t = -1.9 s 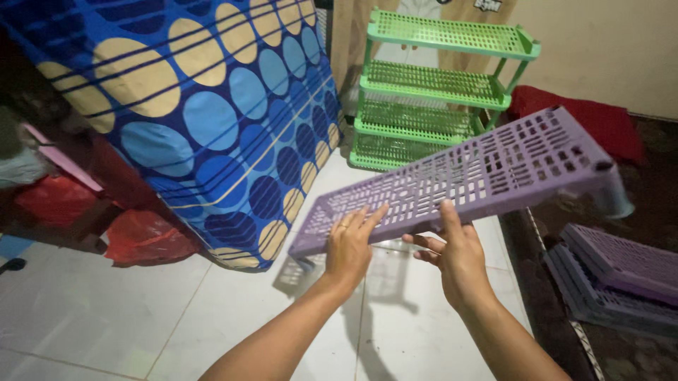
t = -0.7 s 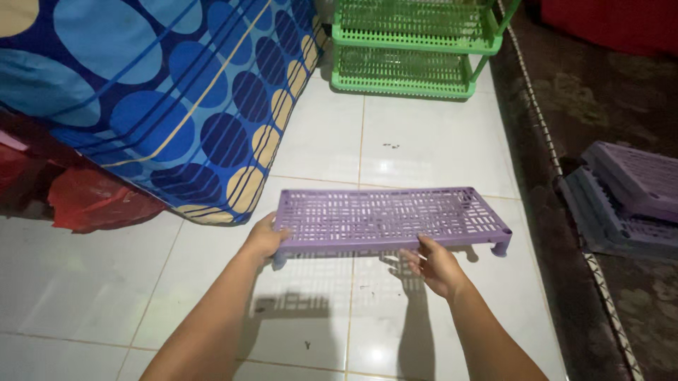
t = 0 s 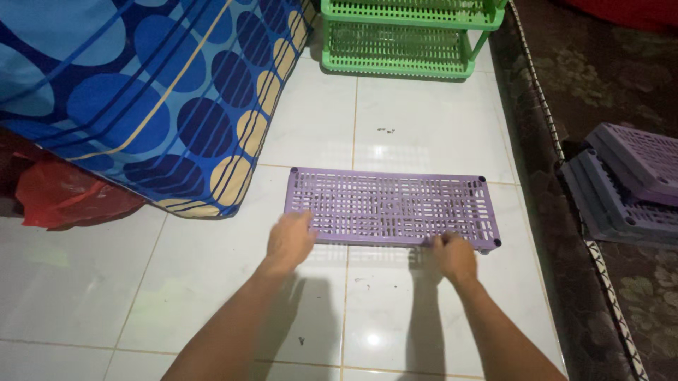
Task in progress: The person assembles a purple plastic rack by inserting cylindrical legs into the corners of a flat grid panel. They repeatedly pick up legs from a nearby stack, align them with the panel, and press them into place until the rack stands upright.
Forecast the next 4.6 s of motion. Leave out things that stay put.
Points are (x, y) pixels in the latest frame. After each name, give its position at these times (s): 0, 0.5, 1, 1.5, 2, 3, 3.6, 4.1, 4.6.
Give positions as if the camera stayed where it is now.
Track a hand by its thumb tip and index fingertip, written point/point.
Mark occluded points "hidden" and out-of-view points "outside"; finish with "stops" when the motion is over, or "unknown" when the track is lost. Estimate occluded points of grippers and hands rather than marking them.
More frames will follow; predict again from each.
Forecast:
purple plastic grid panel: (390, 207) (386, 201) (372, 202) stops
left hand: (314, 232)/(309, 216) (334, 266)/(333, 227) (332, 254)/(325, 213) unknown
right hand: (436, 236)/(439, 238) (454, 250)/(467, 228) (449, 240)/(466, 215) unknown

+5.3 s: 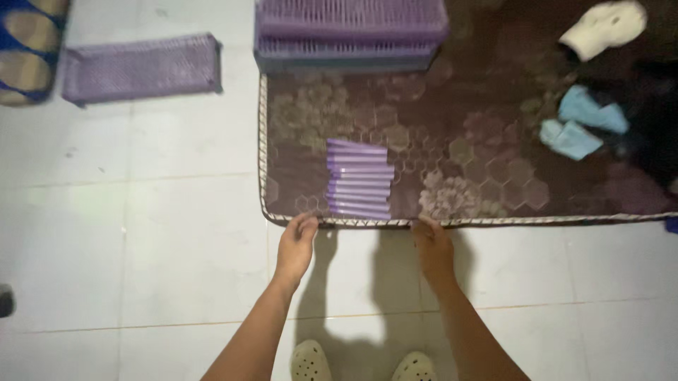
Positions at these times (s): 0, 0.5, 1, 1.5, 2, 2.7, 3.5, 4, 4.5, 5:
purple cylindrical rack leg: (360, 213) (360, 213) (343, 217) outside hidden hidden outside (154, 115) (170, 135) (170, 135)
left hand: (313, 223)/(308, 215) (337, 219)/(326, 210) (314, 234)/(303, 216) outside unknown
right hand: (416, 231)/(419, 221) (384, 230)/(390, 221) (373, 235)/(380, 223) outside unknown

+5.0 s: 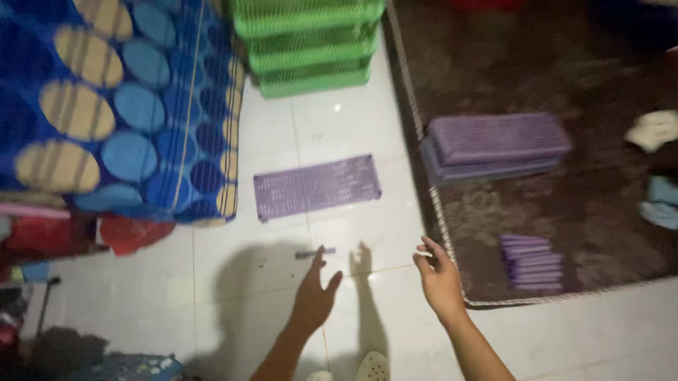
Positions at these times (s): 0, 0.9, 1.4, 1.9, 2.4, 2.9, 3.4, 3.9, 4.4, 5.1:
purple cylindrical rack leg: (548, 256) (548, 256) (548, 256) (548, 256) (548, 256) (548, 256) (548, 256) (568, 253) outside outside

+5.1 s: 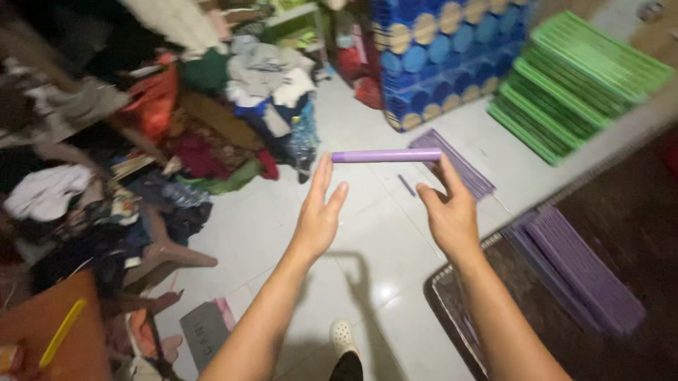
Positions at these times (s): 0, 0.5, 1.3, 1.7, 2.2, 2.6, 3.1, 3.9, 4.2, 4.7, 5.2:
purple cylindrical rack leg: (386, 156) (245, 121) (341, 22) (407, 57) (409, 158) (400, 204) (398, 214) (401, 206) stops
left hand: (345, 187)/(326, 155) (205, 148)/(183, 125) (289, 10)/outside (357, 29)/(364, 17) (394, 132)/(395, 128) (389, 182)/(392, 179) (389, 191)/(393, 186) (393, 144)/(399, 135) (406, 113)/(415, 101) (421, 108)/(438, 100) (411, 192)/(444, 190)
right hand: (419, 185)/(438, 151) (270, 135)/(280, 101) (334, 18)/(356, 3) (394, 42)/(417, 36) (410, 146)/(421, 145) (403, 195)/(412, 195) (400, 204)/(409, 206) (420, 158)/(427, 161) (445, 132)/(453, 136) (446, 156)/(458, 166) (356, 290)/(366, 308)

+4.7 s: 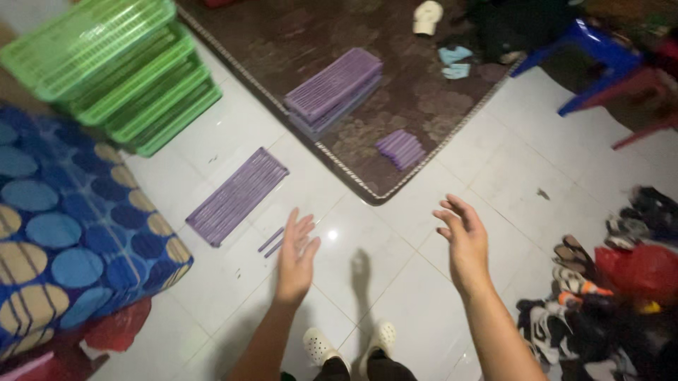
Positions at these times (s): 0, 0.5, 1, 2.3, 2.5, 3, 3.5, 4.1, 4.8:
purple cylindrical rack leg: hidden hidden hidden (440, 159) (440, 159) (440, 159) (440, 151) (450, 155) (392, 280)
left hand: (316, 240)/(296, 208) (578, 283)/(565, 230) outside (541, 103)/(513, 99) (482, 127)/(462, 125) (432, 168)/(420, 168) (437, 162)/(424, 162) (471, 187)/(441, 191) (434, 327)/(395, 351)
right hand: (447, 213)/(448, 196) outside outside (586, 57)/(574, 56) (518, 97)/(511, 93) (455, 156)/(453, 151) (457, 151)/(453, 144) (476, 147)/(455, 132) (425, 243)/(392, 228)

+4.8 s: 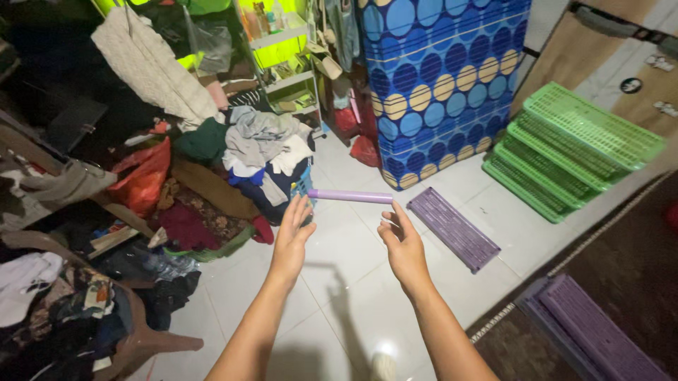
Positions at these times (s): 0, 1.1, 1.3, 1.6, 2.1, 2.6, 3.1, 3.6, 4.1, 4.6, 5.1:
purple cylindrical rack leg: (351, 196) (474, 139) (467, 151) (450, 193) (422, 252) (411, 265) stops
left hand: (312, 227)/(299, 196) (436, 143)/(441, 127) (434, 151)/(441, 139) (424, 191)/(431, 181) (408, 244)/(412, 241) (404, 259)/(405, 255) (406, 246)/(407, 239) (444, 203)/(450, 197) (524, 280)/(543, 278) outside outside
right hand: (382, 228)/(394, 203) (481, 165)/(502, 161) (470, 175)/(489, 173) (452, 213)/(466, 210) (424, 267)/(433, 265) (408, 277)/(422, 277) (428, 268)/(438, 269) (490, 265)/(499, 269) outside outside outside

